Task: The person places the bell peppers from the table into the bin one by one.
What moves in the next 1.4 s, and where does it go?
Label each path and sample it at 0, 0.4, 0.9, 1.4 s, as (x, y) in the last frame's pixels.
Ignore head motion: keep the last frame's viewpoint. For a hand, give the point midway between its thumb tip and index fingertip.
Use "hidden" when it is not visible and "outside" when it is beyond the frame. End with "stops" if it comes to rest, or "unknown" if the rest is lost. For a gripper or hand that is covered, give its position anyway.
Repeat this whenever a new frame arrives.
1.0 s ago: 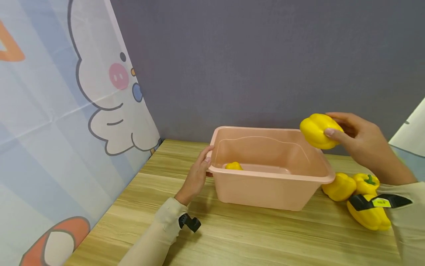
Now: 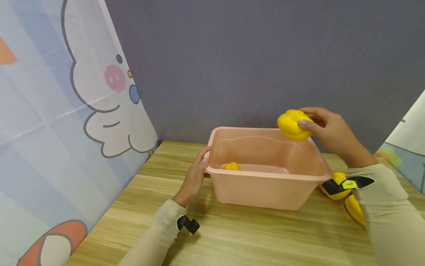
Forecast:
yellow bell pepper: (295, 125) (288, 126) (278, 129) hidden
right hand: (303, 117) (295, 117) (282, 120) unknown

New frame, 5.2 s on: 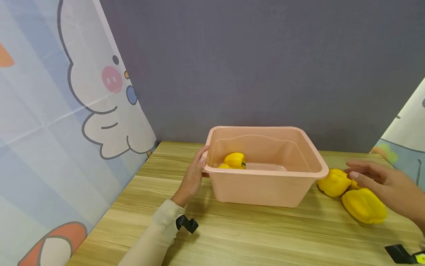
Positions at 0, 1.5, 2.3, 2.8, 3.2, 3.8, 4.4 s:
right hand: (354, 172) (387, 189) (386, 194) (381, 197) (377, 199) (373, 200) (372, 202)

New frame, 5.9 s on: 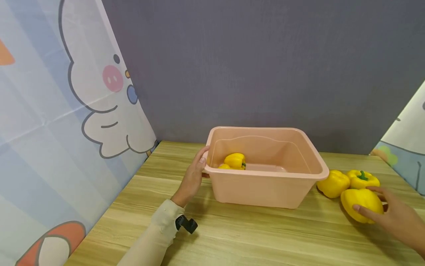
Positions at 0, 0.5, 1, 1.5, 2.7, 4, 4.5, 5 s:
yellow bell pepper: (362, 205) (363, 202) (363, 199) (364, 195) (364, 188) (362, 179) (360, 177) (354, 166)
right hand: (371, 199) (374, 196) (377, 193) (380, 191) (378, 187) (382, 179) (381, 176) (374, 163)

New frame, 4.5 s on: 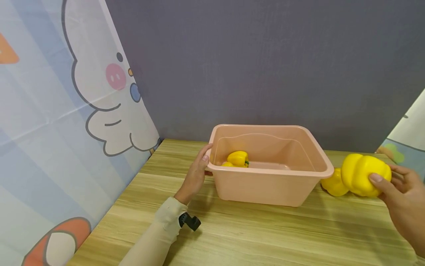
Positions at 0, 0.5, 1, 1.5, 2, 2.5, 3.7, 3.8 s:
yellow bell pepper: (365, 175) (359, 164) (355, 156) (348, 156) (344, 152) (335, 148) (307, 139) (305, 138)
right hand: (387, 174) (380, 160) (375, 153) (366, 152) (359, 148) (350, 142) (318, 130) (316, 129)

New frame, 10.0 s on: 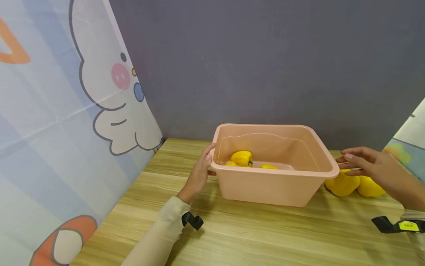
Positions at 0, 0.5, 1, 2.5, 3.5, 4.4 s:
yellow bell pepper: (343, 183) (343, 183) (343, 183) (343, 183) (336, 177) (336, 176)
right hand: (351, 155) (358, 160) (361, 162) (347, 166) (335, 174) (337, 174)

